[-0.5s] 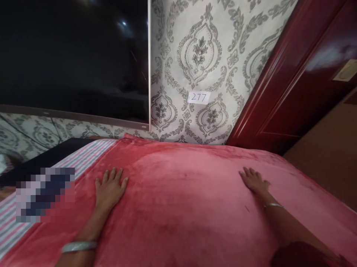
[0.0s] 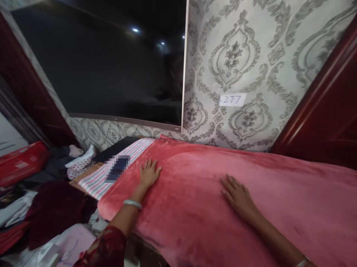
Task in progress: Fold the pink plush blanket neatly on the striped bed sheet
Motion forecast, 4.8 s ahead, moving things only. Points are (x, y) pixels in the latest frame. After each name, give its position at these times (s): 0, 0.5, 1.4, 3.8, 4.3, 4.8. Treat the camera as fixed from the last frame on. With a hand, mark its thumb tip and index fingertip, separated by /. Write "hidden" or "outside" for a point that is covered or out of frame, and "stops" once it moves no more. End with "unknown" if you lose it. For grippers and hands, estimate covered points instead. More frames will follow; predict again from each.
left hand: (158, 167)/(155, 161) (148, 165)/(147, 159) (149, 165)/(148, 159) unknown
right hand: (224, 189)/(220, 178) (164, 171)/(160, 162) (212, 165)/(215, 160) (347, 198)/(339, 187) outside (355, 206)/(350, 194)

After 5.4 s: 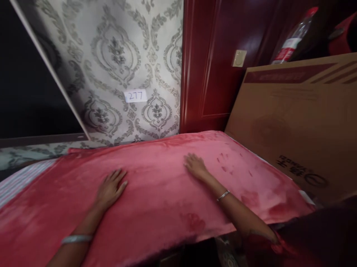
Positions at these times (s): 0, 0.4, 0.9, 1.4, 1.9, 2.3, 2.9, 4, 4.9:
pink plush blanket: (159, 193) (159, 193) (159, 193) (159, 193) (159, 193) (159, 193) (159, 193) (159, 193) (131, 193)
left hand: (123, 184)/(125, 176) (125, 186)/(126, 177) (118, 186)/(113, 178) (112, 185)/(116, 176) (100, 187)/(98, 180) (100, 186)/(99, 179) (100, 186)/(105, 186) (95, 180)/(97, 183) (97, 185)/(100, 188)
right hand: (185, 164)/(184, 157) (164, 177)/(163, 168) (176, 170)/(176, 164) (175, 169)/(176, 164) (105, 193)/(101, 184) (184, 165)/(184, 159) (161, 170)/(158, 169) (150, 176)/(149, 175) (126, 181)/(126, 186)

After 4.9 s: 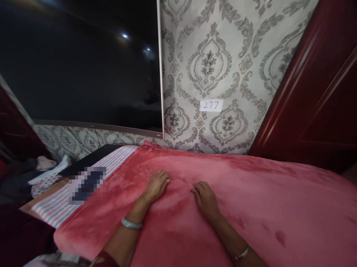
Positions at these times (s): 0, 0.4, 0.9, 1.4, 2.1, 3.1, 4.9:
pink plush blanket: (209, 208) (209, 212) (210, 218) (211, 220) (231, 232) outside (231, 219)
left hand: (169, 179)/(169, 182) (146, 182)/(150, 181) (139, 176)/(141, 180) (139, 163)/(138, 165) (141, 151)/(137, 154) (143, 141)/(139, 145) (132, 106)/(120, 107)
right hand: (194, 187)/(192, 191) (194, 190)/(192, 193) (193, 191)/(191, 193) (198, 188)/(194, 189) (224, 199)/(221, 192) (252, 174)/(247, 175) outside

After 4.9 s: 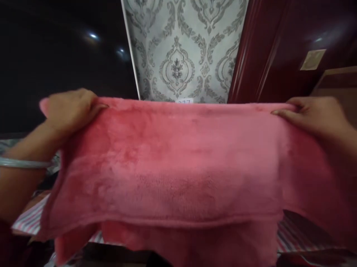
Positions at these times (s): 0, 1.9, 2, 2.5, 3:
pink plush blanket: (187, 174) (196, 180) (195, 181) (199, 183) (200, 188)
left hand: (112, 110)/(100, 113) (118, 169)/(116, 167) (114, 176)/(112, 174) (112, 187)/(104, 192) (100, 192)/(95, 195)
right hand: (264, 117)/(276, 119) (211, 184)/(205, 181) (212, 190)/(206, 184) (219, 189)/(213, 184) (229, 195)/(219, 190)

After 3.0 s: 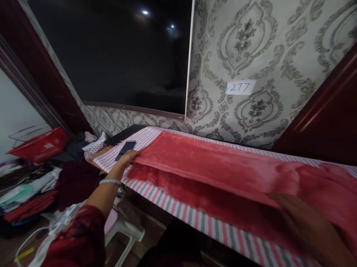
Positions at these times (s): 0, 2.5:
left hand: (143, 156)/(139, 157) (136, 168)/(131, 167)
right hand: (280, 208)/(265, 197) (284, 239)/(272, 228)

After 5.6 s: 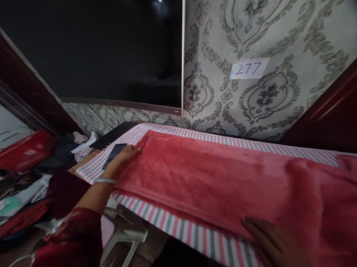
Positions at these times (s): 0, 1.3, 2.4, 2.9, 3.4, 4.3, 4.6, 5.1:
pink plush blanket: (245, 189) (242, 174) (238, 170) (269, 197) (229, 184) (263, 203) (268, 208) (284, 209)
left hand: (139, 148)/(135, 152) (230, 162)/(228, 148) (228, 162)/(225, 152) (268, 151)/(255, 146) (292, 214)/(286, 205) outside outside outside
right hand: (257, 244)/(242, 222) outside unknown

